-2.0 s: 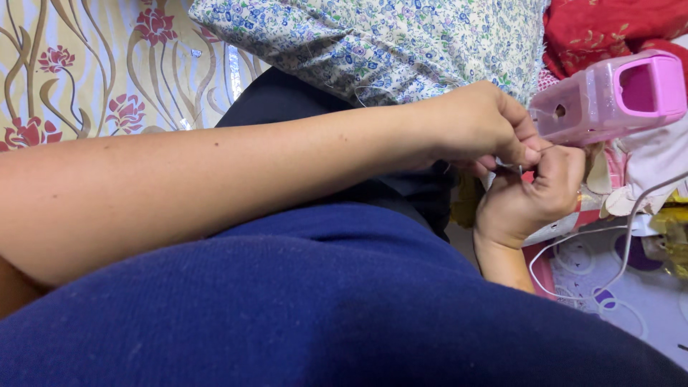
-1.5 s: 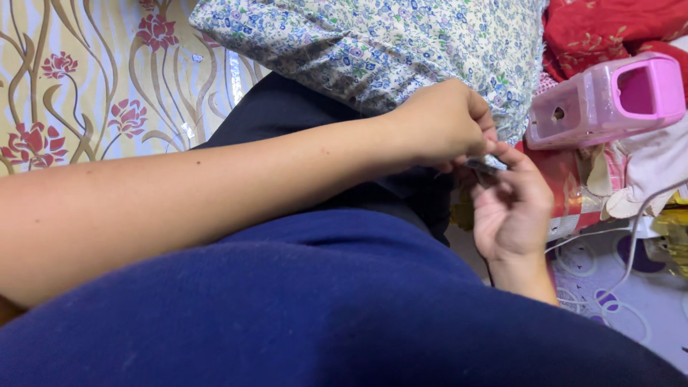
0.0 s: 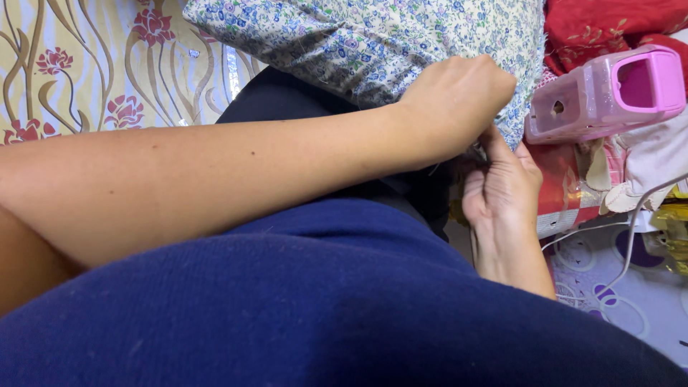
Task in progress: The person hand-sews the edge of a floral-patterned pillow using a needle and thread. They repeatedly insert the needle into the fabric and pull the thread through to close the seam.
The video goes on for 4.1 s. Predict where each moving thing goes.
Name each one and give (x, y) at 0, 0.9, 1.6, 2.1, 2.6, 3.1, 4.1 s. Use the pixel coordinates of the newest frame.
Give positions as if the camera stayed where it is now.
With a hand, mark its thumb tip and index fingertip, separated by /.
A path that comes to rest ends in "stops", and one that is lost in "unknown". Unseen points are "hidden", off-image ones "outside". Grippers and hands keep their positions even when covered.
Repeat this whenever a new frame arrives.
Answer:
blue floral pillow: (392, 41) (383, 37) (380, 37) (386, 41) (397, 19) (408, 4) (400, 10)
left hand: (485, 111)/(486, 100) (450, 102)/(456, 103) (455, 98)/(463, 97) (471, 109)/(477, 106) (455, 107)/(469, 102) (485, 115)/(480, 108) (475, 118)/(476, 113)
right hand: (488, 121)/(492, 109) (490, 125)/(489, 110) (501, 120)/(494, 105) (493, 131)/(484, 114) (492, 128)/(501, 118) (494, 129)/(501, 132) (501, 133)/(486, 123)

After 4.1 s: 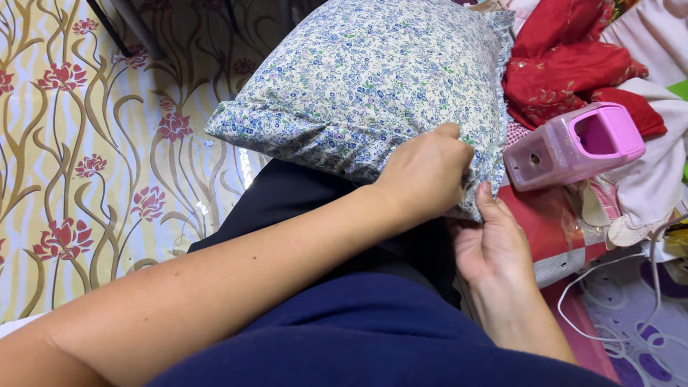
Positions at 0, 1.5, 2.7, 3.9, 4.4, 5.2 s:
blue floral pillow: (376, 90) (377, 95) (378, 102) (370, 107) (377, 113) (369, 116)
left hand: (456, 178)/(456, 173) (449, 175)/(454, 161) (521, 177)/(528, 166) (504, 168)/(512, 157) (590, 203)/(642, 184) (501, 163)/(498, 162)
right hand: (485, 183)/(472, 174) (479, 184)/(464, 170) (485, 179)/(496, 165) (481, 174)/(489, 164) (491, 168)/(490, 157) (476, 168)/(486, 158)

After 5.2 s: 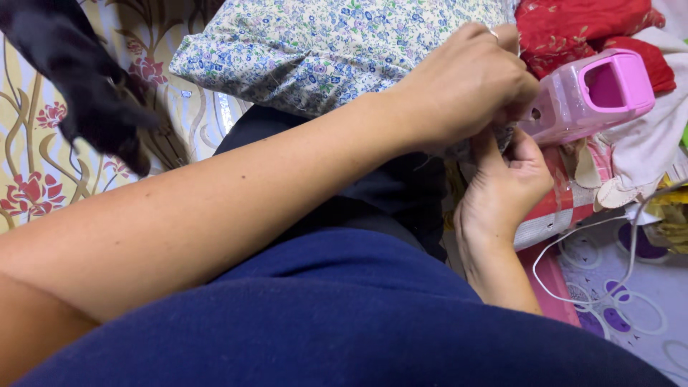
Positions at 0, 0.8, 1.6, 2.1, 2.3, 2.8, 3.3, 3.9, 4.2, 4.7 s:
blue floral pillow: (360, 48) (367, 63) stops
sewing needle with white thread: hidden hidden (509, 130) (512, 170) (517, 181) (494, 185) (485, 123) (514, 131) (533, 133) (475, 131)
left hand: (507, 119)/(504, 118) (573, 1)/(575, 25) (506, 131)/(486, 168) (495, 161)/(486, 182) (525, 209)/(520, 216) (483, 185)/(475, 183) (459, 104)/(464, 105) (476, 118)/(474, 109) (501, 130)/(502, 122) (438, 114)/(460, 125)
right hand: (479, 125)/(491, 115) (501, 126)/(545, 114) (521, 160)/(531, 191) (606, 130)/(571, 173) (542, 124)/(521, 156) (525, 139)/(534, 159) (523, 131)/(559, 147) (508, 143)/(568, 141) (505, 144)/(563, 140) (505, 144)/(542, 151)

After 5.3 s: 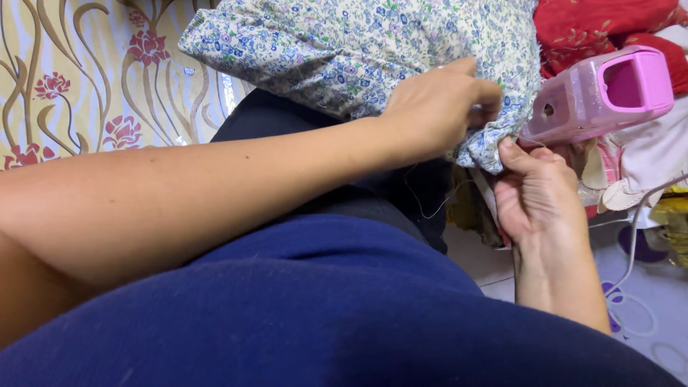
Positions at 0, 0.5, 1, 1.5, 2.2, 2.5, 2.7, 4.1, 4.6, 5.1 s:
blue floral pillow: (385, 52) (380, 45) (377, 47) (372, 48) (366, 49) (376, 55) (375, 57) (392, 59) (396, 54) (402, 60)
sewing needle with white thread: (486, 127) (504, 113) (534, 111) (544, 114) (524, 128) hidden hidden (401, 115) (350, 110) (362, 93)
left hand: (478, 118)/(485, 117) (458, 101)/(468, 101) (513, 86)/(529, 45) (533, 106)/(534, 89) (525, 109)/(525, 106) (629, 157)/(648, 145) outside (400, 132)/(407, 148) (352, 69)/(360, 81) (357, 73)/(366, 81)
right hand: (501, 139)/(503, 126) (518, 129)/(555, 140) (513, 123)/(561, 128) (514, 120)/(578, 130) (501, 153)/(497, 170) (491, 146)/(496, 142) (495, 150)/(486, 138) (580, 144)/(586, 205) (558, 169)/(555, 212) (489, 56)/(448, 60)

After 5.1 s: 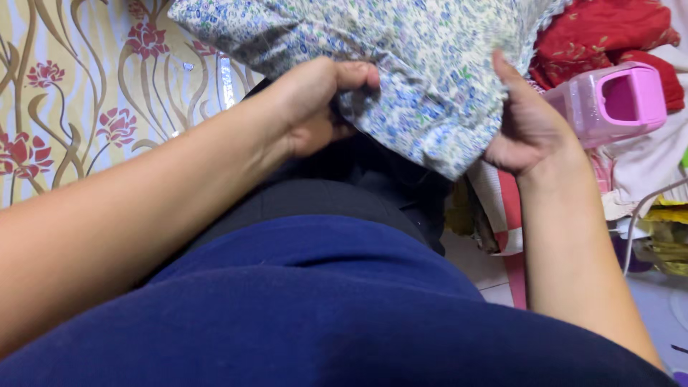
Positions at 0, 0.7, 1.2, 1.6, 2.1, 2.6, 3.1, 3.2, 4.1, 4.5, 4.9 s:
blue floral pillow: (414, 56) (438, 47) (445, 55) (443, 47) (447, 49) (437, 40) (438, 38) (438, 35) (435, 36) (436, 31) (440, 33)
sewing needle with white thread: (371, 88) (346, 81) (378, 105) (405, 126) (419, 139) hidden hidden hidden (438, 125) (455, 118) (446, 131)
left hand: (367, 67)/(375, 76) (348, 66)/(356, 85) unknown
right hand: (503, 57)/(460, 59) (497, 74)/(447, 93) (482, 143)/(466, 179) (439, 138)/(461, 118) (423, 143)/(459, 116) (425, 144)/(459, 102) (441, 141)/(459, 115) (435, 144)/(458, 115) (426, 140)/(463, 115) (430, 146)/(471, 128) (435, 151)/(486, 129)

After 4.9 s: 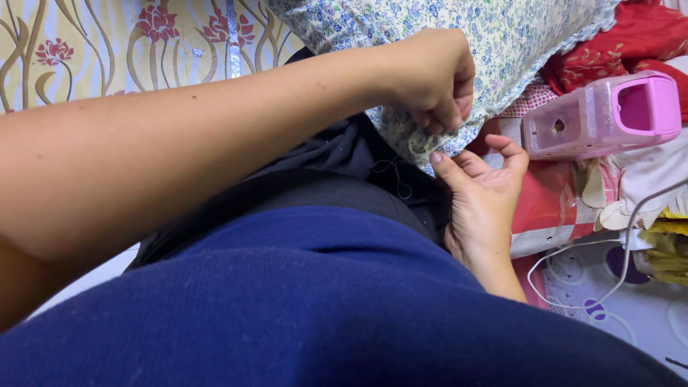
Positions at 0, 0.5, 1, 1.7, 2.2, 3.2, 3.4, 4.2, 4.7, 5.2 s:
sewing needle with white thread: (449, 134) (446, 127) (446, 129) (453, 119) (452, 136) (450, 129) (449, 130) (446, 125) (451, 120) (463, 109)
left hand: (458, 121)/(453, 117) (465, 101)/(455, 110) (469, 97)/(454, 105) (479, 95)/(475, 79) (462, 144)/(474, 108) (477, 107)/(475, 93) (479, 106)/(474, 98) (472, 98)/(461, 108) (456, 102)/(450, 106) (471, 102)/(463, 98)
right hand: (437, 154)/(489, 134) (441, 152)/(497, 129) (435, 155)/(490, 134) (439, 159)/(457, 125) (437, 161)/(455, 123) (447, 142)/(496, 131) (444, 141)/(498, 124) (442, 150)/(499, 134) (449, 141)/(510, 125) (445, 150)/(476, 130)

